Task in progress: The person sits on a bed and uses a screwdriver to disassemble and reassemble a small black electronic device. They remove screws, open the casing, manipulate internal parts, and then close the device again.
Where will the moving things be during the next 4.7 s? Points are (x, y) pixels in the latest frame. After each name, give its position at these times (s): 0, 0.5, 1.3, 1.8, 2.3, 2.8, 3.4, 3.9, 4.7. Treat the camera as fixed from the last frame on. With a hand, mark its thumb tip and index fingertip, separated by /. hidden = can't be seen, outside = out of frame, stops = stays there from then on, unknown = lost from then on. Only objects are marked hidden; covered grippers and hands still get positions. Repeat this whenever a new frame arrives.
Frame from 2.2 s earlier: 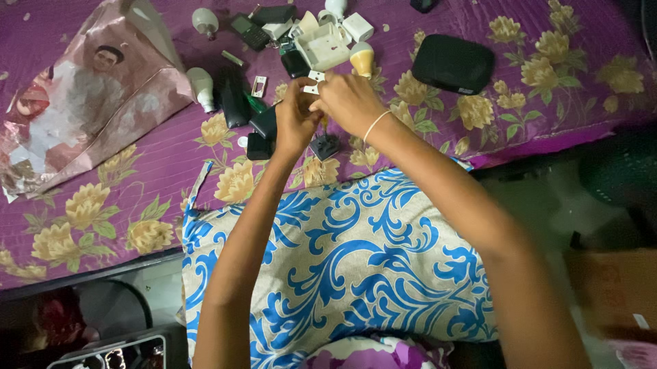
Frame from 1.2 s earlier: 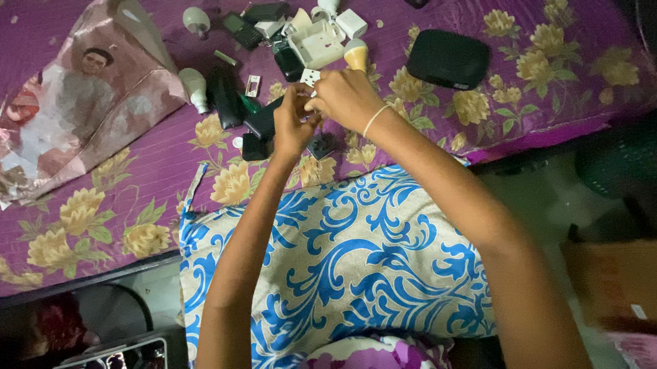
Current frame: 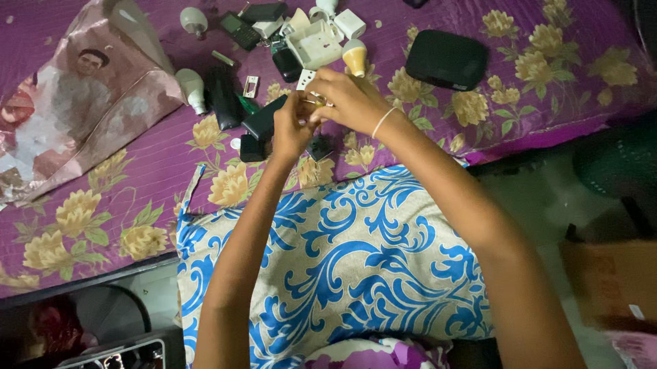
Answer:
yellow-handled screwdriver: (317, 100) (319, 104) hidden hidden hidden (342, 104) (347, 118) stops
small black square casing cover: (320, 148) (320, 148) (320, 148) (322, 149) (318, 151) (305, 146) (306, 142) (315, 147) (323, 151)
left hand: (323, 116)/(311, 98) (321, 116)/(313, 100) (329, 126)/(313, 106) (326, 165)/(314, 139) (326, 167)/(315, 142) (312, 157)/(305, 135) (320, 153)/(300, 133) (327, 160)/(309, 137) (332, 163)/(315, 143)
right hand: (316, 118)/(312, 95) (322, 119)/(313, 103) (328, 117)/(326, 112) (322, 128)/(326, 127) (331, 129)/(329, 123) (365, 118)/(355, 101) (377, 141)/(376, 126) (382, 135)/(381, 132) (376, 137)/(378, 126)

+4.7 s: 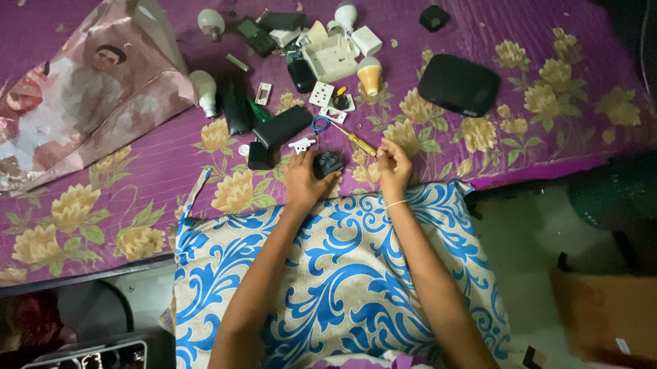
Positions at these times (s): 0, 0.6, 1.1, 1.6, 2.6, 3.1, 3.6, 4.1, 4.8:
small black square casing cover: (327, 164) (339, 156) (334, 149) (398, 130) (406, 128) stops
white socket module with black back: (322, 94) (322, 94) (322, 94) (322, 94) (321, 104) (332, 85) (342, 99) (351, 99) (372, 98)
left hand: (335, 175)/(319, 153) (342, 176)/(327, 149) (337, 168)/(323, 146) (390, 157)/(387, 128) (313, 122)/(305, 107) (316, 89)/(324, 105) (317, 106)/(335, 107) (320, 111)/(344, 108) (333, 118)/(359, 113)
right hand: (379, 151)/(382, 140) (364, 158)/(363, 152) (367, 156)/(366, 150) (403, 153)/(406, 151) (397, 157)/(401, 154) (397, 156)/(401, 153) stops

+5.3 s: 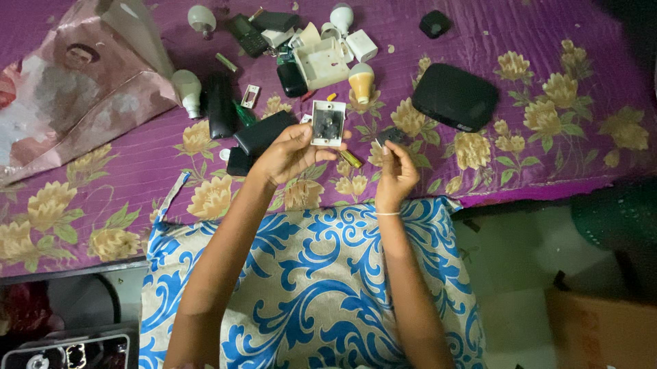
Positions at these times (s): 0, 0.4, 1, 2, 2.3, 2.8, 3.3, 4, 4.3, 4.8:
yellow-handled screwdriver: (348, 156) (348, 156) (348, 156) (348, 156) (348, 156) (348, 156) (348, 156) (348, 156) (339, 148) (334, 145)
white socket module with black back: (328, 124) (334, 136) (335, 140) (340, 157) (343, 166) (336, 168) (334, 167) (322, 166) (311, 161) (311, 159)
left hand: (309, 131)/(337, 124) (316, 143)/(339, 142) (320, 150)/(341, 148) (325, 162)/(346, 166) (328, 166)/(348, 172) (321, 166)/(342, 172) (321, 167)/(338, 174) (314, 170)/(330, 169) (307, 167)/(319, 160) (309, 165)/(317, 154)
right hand: (386, 147)/(387, 141) (350, 149)/(352, 142) (349, 151)/(352, 145) (351, 154)/(351, 147) (352, 158)/(351, 150) (356, 160)/(351, 152) (342, 170)/(335, 164) (353, 158)/(355, 145) (346, 157)/(349, 145) (347, 150)/(350, 137)

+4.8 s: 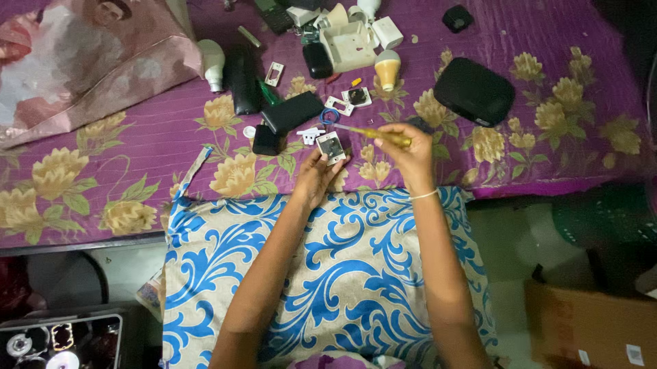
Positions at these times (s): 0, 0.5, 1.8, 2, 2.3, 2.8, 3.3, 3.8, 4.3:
yellow-handled screwdriver: (376, 134) (360, 148) (370, 144) (372, 143) (373, 138) (381, 147) stops
white socket module with black back: (332, 148) (333, 146) (338, 113) (320, 116) (300, 134) (323, 147) stops
left hand: (326, 154)/(334, 144) (328, 154)/(333, 142) (326, 136)/(340, 109) (314, 140)/(316, 117) (298, 140)/(295, 135) (323, 154)/(318, 149) stops
right hand: (377, 141)/(381, 128) (368, 154)/(363, 145) (371, 153)/(374, 148) (373, 151)/(377, 149) (372, 149)/(375, 138) (350, 149)/(344, 143) (348, 149)/(347, 130) (350, 154)/(347, 147) (349, 150)/(352, 142)

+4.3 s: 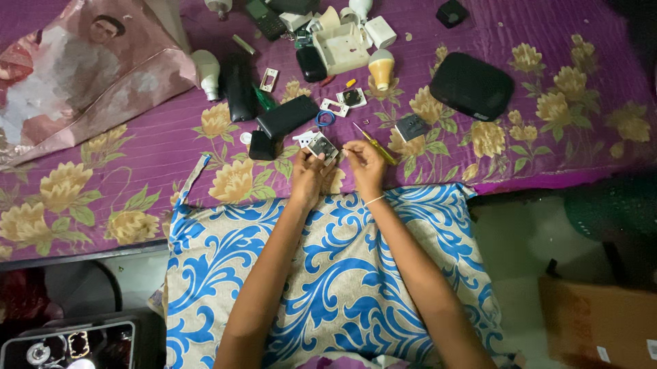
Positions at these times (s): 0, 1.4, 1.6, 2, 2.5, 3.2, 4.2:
yellow-handled screwdriver: (376, 145) (376, 145) (373, 141) (384, 140) (377, 137) (367, 134) (354, 126)
right hand: (345, 151)/(348, 143) (346, 150)/(344, 143) (367, 144)/(372, 132) (384, 145)/(389, 134) (380, 137)/(394, 118) (371, 138)/(378, 111) (358, 120)/(358, 103)

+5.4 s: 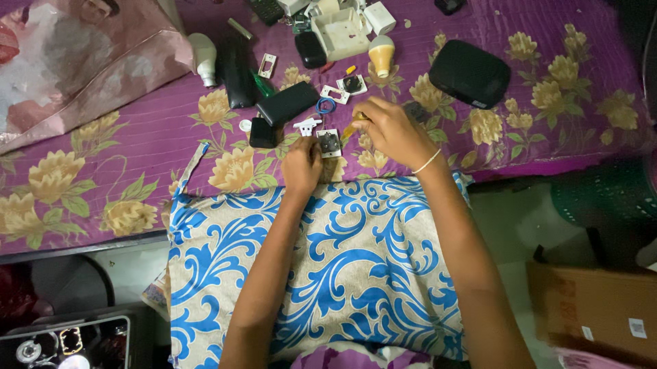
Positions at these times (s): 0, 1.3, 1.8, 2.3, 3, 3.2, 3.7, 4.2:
yellow-handled screwdriver: (351, 128) (367, 123) stops
right hand: (355, 123)/(358, 115) (374, 140)/(376, 135) (348, 142)/(348, 138) (341, 144)/(339, 141) (341, 149)/(333, 144) stops

